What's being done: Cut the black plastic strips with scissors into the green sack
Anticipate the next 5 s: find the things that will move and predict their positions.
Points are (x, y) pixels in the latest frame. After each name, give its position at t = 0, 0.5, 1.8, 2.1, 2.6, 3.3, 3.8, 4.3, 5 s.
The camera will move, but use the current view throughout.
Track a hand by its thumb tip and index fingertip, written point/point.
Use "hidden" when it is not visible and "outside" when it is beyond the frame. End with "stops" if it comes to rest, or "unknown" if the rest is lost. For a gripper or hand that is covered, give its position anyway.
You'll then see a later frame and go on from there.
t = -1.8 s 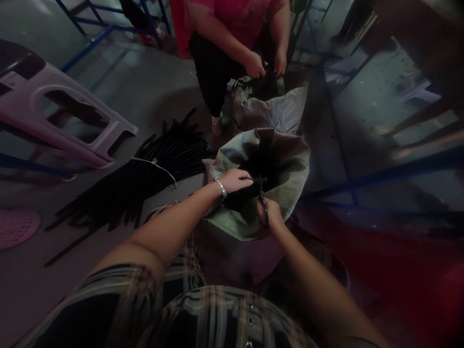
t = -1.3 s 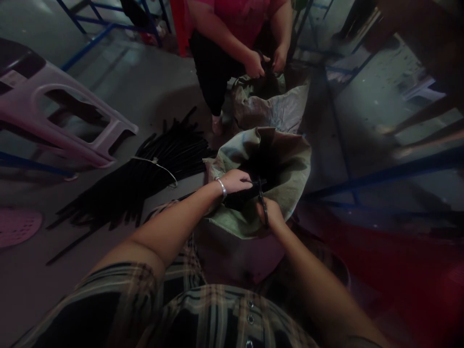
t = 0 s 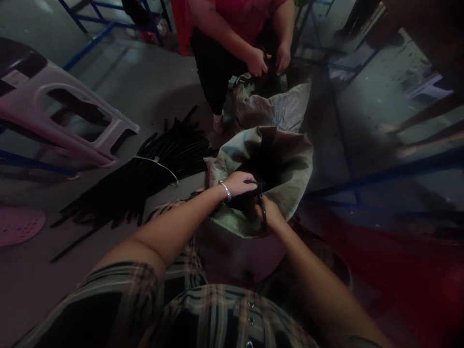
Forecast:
black plastic strip: (254, 183) (252, 179) (252, 179) (249, 176) (252, 180) (250, 177) (249, 175) (252, 180) (248, 175)
left hand: (256, 186)/(256, 185) (253, 182)/(252, 182) (253, 184)/(254, 182) (250, 180)/(250, 180) (254, 185)/(254, 183) (251, 180)/(250, 180) (249, 178)/(249, 178) (254, 185)/(254, 184) (248, 179)/(248, 178)

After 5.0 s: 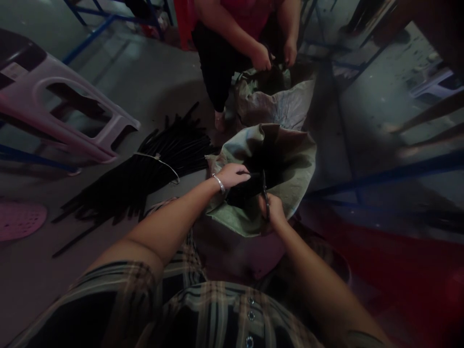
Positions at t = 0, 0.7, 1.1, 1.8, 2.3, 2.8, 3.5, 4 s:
left hand: (250, 177)/(249, 176) (255, 182)/(255, 182) (250, 179)/(251, 179) (253, 180)/(253, 178) (255, 182)/(255, 182) (252, 180)/(252, 179) (252, 178)/(253, 178) (254, 184)/(254, 184)

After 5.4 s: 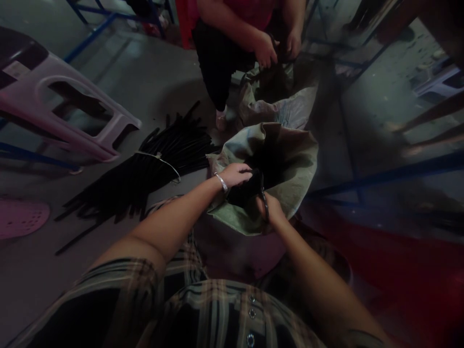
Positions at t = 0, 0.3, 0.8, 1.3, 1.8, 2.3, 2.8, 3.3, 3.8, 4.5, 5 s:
black plastic strip: (249, 171) (252, 178) (252, 177) (251, 175) (251, 174) (253, 180) (251, 176) stops
left hand: (252, 177)/(253, 176) (255, 183)/(255, 182) (255, 182)/(254, 183) (253, 180)/(252, 181) (253, 181)/(254, 182) (255, 183)/(252, 186) (252, 182)/(252, 183) stops

